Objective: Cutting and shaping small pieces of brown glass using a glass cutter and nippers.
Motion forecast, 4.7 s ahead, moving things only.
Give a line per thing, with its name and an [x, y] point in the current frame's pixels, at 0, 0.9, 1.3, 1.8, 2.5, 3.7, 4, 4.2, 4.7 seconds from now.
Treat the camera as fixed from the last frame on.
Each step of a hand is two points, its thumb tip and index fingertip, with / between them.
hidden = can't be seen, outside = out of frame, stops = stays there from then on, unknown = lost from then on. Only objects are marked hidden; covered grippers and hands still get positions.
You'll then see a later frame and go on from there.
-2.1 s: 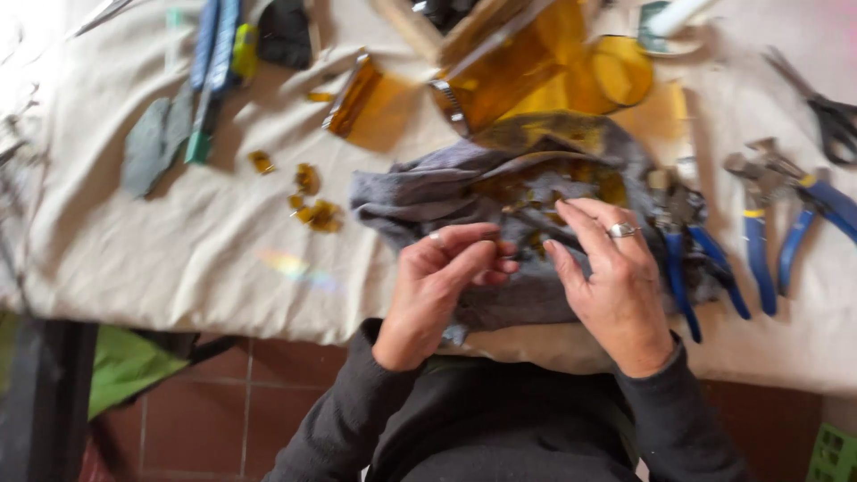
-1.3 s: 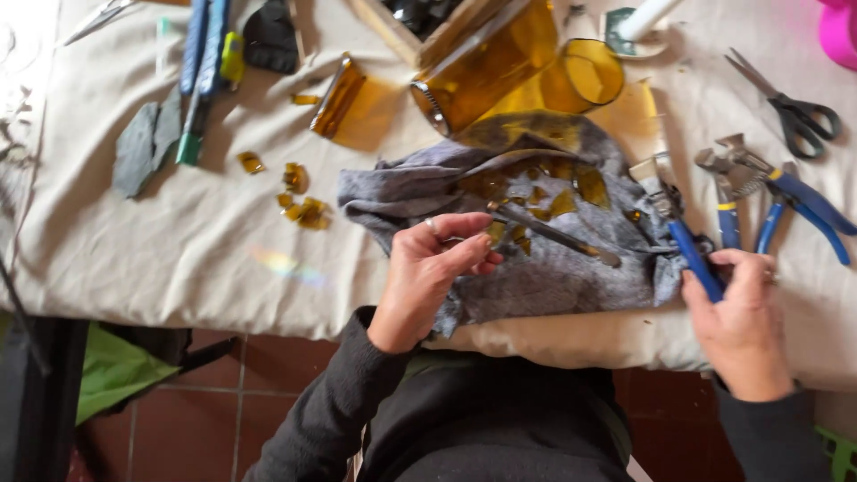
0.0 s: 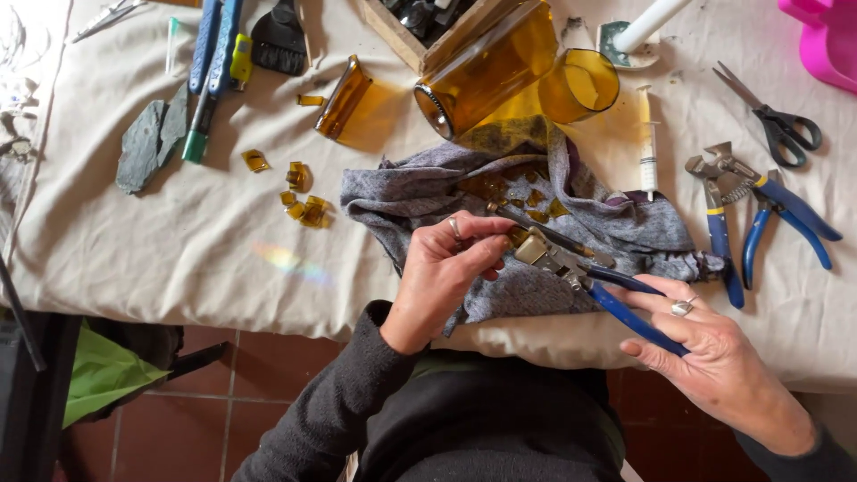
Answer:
blue-handled flat-jaw pliers: [589, 278] [580, 268] [665, 233] [696, 215] [669, 210] [662, 210] stops
pen-style glass cutter with brass end: [552, 236] [552, 236] [552, 236] [552, 236] [552, 236] [596, 223] [584, 226] [599, 217] [598, 214]
small squarish amber glass piece: [517, 237] [460, 208] [411, 183] [343, 149] stops
left hand: [503, 238]/[515, 225] [457, 214]/[455, 209] [332, 175]/[331, 152] [469, 206]/[472, 171] [498, 239]/[473, 203] [321, 197]/[316, 188] [493, 218]/[487, 201] [502, 212]/[492, 188] [568, 225]/[551, 206]
right hand: [625, 353]/[615, 304] [617, 333]/[613, 295] [670, 293]/[668, 278] [692, 277]/[708, 280] [671, 274]/[694, 285] [606, 245]/[617, 224] [602, 246]/[612, 229] [609, 242]/[619, 230] [614, 242]/[623, 221]

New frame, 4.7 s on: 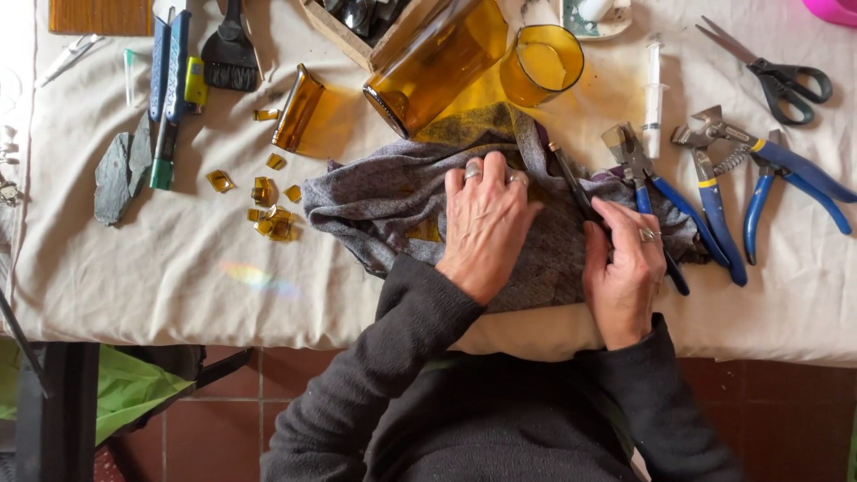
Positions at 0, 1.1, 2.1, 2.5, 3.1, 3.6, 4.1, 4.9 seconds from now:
pen-style glass cutter with brass end: [578, 191] [685, 284] [489, 320] [582, 257] [455, 287] [601, 248] [625, 250] [578, 273]
left hand: [538, 209]/[518, 191] [491, 179]/[504, 172] [422, 324]/[418, 303] [424, 326]/[416, 307] [401, 271]/[388, 262] [423, 251]/[423, 235] [448, 272]/[435, 266] [463, 286]/[439, 263]
right hand: [594, 223]/[598, 199] [673, 259]/[699, 269] [457, 300]/[458, 282] [553, 230]/[554, 221] [425, 279]/[421, 258] [571, 226]/[578, 218] [721, 208]/[639, 261] [650, 265]/[582, 288]

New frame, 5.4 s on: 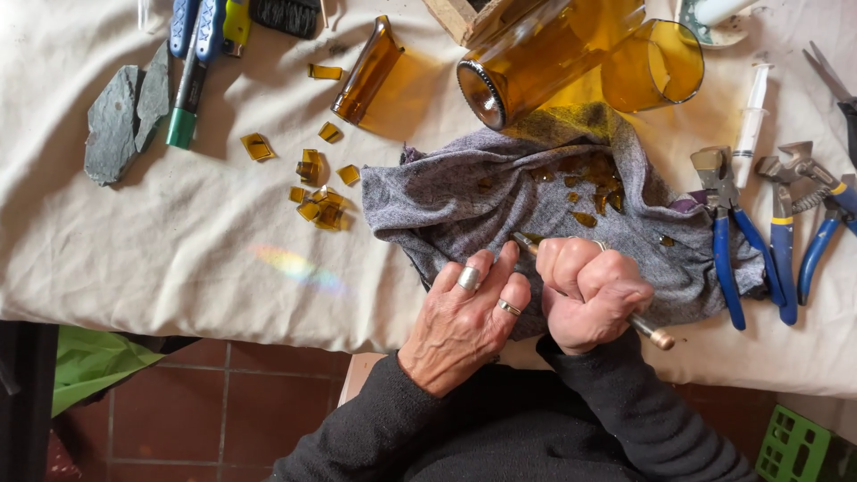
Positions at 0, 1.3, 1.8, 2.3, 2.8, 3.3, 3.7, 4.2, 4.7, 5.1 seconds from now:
pen-style glass cutter with brass end: [596, 292] [662, 257] [557, 209] [559, 201] [581, 210] [747, 275] [742, 285] [748, 283] [746, 284] [721, 263]
triangular amber glass shard: [528, 241] [524, 203] [524, 203] [524, 203] [405, 174] [250, 135] [319, 112] stops
small pointed amber glass shard: [584, 218] [584, 218] [584, 218] [584, 218] [584, 218] [584, 218] [593, 216] [590, 208] [600, 216] [385, 162]
left hand: [510, 306]/[517, 282] [526, 251]/[511, 222] [310, 180]/[304, 183] [482, 244]/[495, 209] [515, 232]/[518, 221] [289, 159]/[284, 162] [562, 220]/[580, 202] [584, 225]/[578, 212] [597, 234]/[598, 180] [388, 183]/[388, 146]
right hand: [624, 279]/[587, 292] [626, 213]/[627, 226] [523, 211]/[534, 194] [527, 215]/[535, 185] [550, 212]/[554, 197] [823, 279]/[735, 252] [813, 282]/[725, 256] [806, 270]/[713, 256] [805, 268]/[714, 256] [782, 247]/[706, 257]

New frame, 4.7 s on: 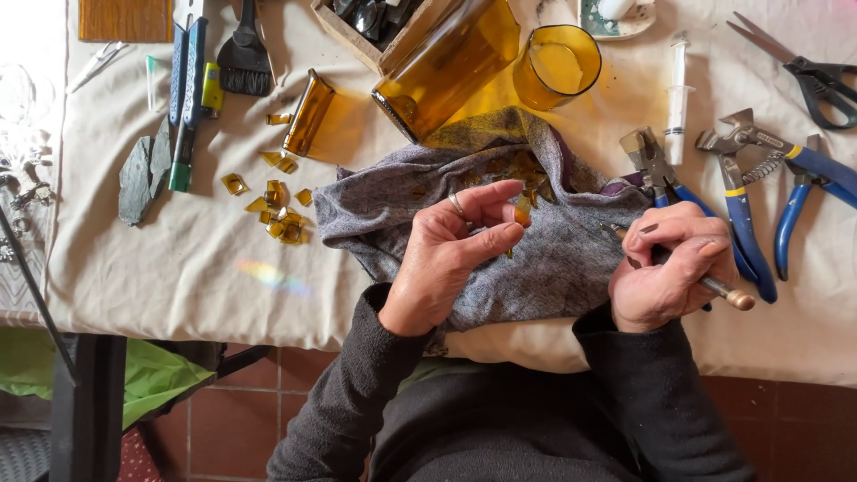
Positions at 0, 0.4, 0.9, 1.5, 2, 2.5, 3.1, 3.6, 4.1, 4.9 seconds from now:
pen-style glass cutter with brass end: [680, 265] [676, 247] [659, 219] [640, 187] [722, 253] [726, 238] [729, 251] [678, 272] [552, 253] [540, 258]
grey cloth rag: [489, 228] [489, 228] [489, 228] [515, 233] [513, 235] stops
small pointed amber glass shard: [521, 214] [336, 185] [256, 189] [264, 203] stops
angular amber glass shard: hidden hidden hidden hidden hidden [502, 204] [492, 222] [486, 238] [477, 239] [476, 237]
left hand: [514, 230]/[519, 183] [334, 205]/[326, 175] [256, 194]/[236, 175] [530, 174]/[542, 159] [532, 202]/[512, 186] [493, 196]/[490, 189] [478, 249]/[477, 238] [452, 287]/[467, 269] [458, 307]/[468, 276] [462, 306]/[470, 276]
right hand: [721, 240]/[655, 242] [720, 225]/[663, 246] [635, 205]/[626, 212] [634, 165]/[670, 136] [718, 187]/[683, 227] [750, 198]/[684, 220] [755, 207]/[690, 224] [773, 252]/[660, 281] [531, 228]/[525, 248] [519, 229]/[515, 251]

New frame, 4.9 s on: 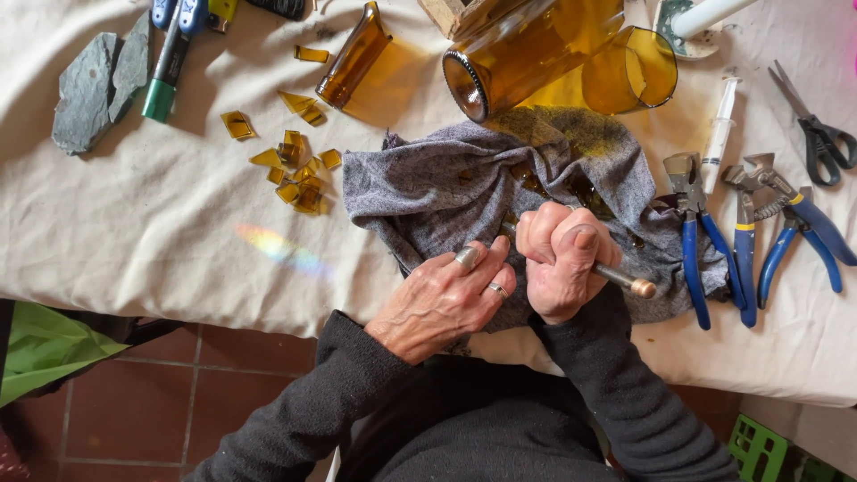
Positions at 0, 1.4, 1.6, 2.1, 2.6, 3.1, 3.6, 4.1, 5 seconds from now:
blue-handled flat-jaw pliers: [696, 214] [703, 204] [710, 201] [723, 262] [579, 275] [579, 275] [574, 272] [591, 253] [748, 223]
pen-style glass cutter with brass end: [583, 261] [582, 211] stops
angular amber glass shard: [508, 230] [535, 217] [510, 207] [519, 211] [529, 229] [532, 228] [527, 225] [472, 216] [491, 204]
left hand: [485, 301]/[499, 271] [518, 216]/[525, 199] [489, 215]/[484, 200] [498, 219]/[504, 193] [503, 234]/[508, 222] [505, 238]/[510, 235] [501, 235]/[506, 232] [449, 215]/[457, 217] [473, 202]/[467, 180]
right hand: [597, 235]/[563, 252] [704, 251]/[728, 249] [723, 232]/[730, 237] [744, 312]/[738, 308] [609, 347]/[597, 297] [601, 341]/[587, 308] [600, 340]/[585, 309] [611, 329]/[606, 301] [724, 283]/[755, 261]

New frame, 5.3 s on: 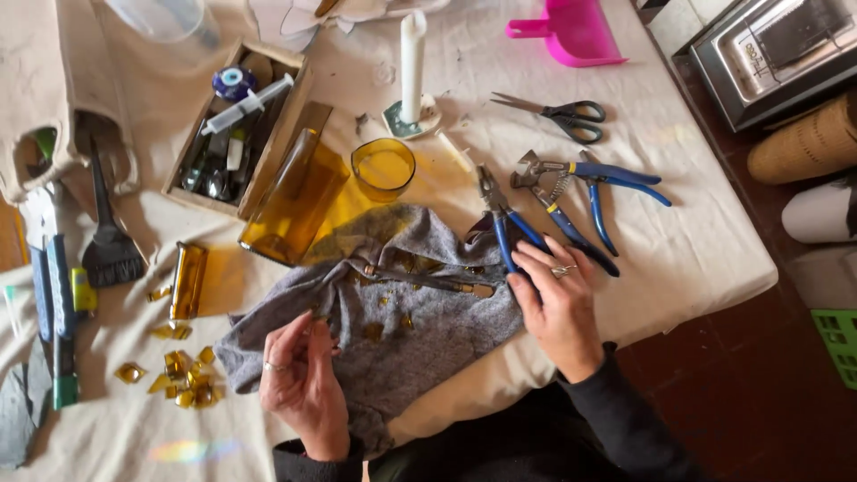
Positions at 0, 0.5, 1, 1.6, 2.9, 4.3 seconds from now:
nippers with blue and yellow handles: [562, 187] [571, 184] [570, 181] [436, 286] [442, 282] [450, 274]
angular amber glass shard: [319, 316] [342, 317] [316, 312] [325, 313] stops
left hand: [318, 327]/[307, 313] [330, 317]/[325, 313] [306, 322]/[304, 309] [316, 325]/[312, 312] [312, 320]/[317, 303] [316, 327]/[319, 303]
right hand: [516, 272]/[522, 250] [613, 252]/[628, 150] [574, 215]/[581, 194] [470, 291]/[455, 264] [467, 293]/[459, 272] [476, 295]/[465, 262]

